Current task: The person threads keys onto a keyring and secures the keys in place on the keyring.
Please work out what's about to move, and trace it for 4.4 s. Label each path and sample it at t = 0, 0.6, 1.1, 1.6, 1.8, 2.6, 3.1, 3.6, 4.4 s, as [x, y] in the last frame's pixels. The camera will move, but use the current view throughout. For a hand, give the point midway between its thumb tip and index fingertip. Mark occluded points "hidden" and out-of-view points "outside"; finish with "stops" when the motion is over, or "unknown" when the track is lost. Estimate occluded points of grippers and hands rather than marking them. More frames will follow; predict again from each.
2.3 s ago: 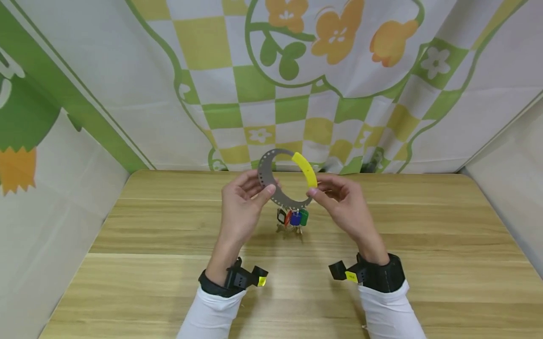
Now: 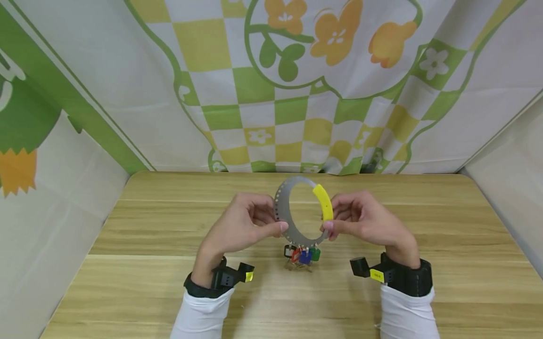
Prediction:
metal keyring with yellow grip and tagged keys: [303, 218] [297, 213] [293, 207] [293, 208] [293, 211] [293, 213] [293, 214] [292, 210] [293, 209]
left hand: [278, 223] [274, 211] [270, 197] [274, 200] [276, 199] [277, 203] [273, 203] stops
right hand: [316, 223] [308, 212] [305, 196] stops

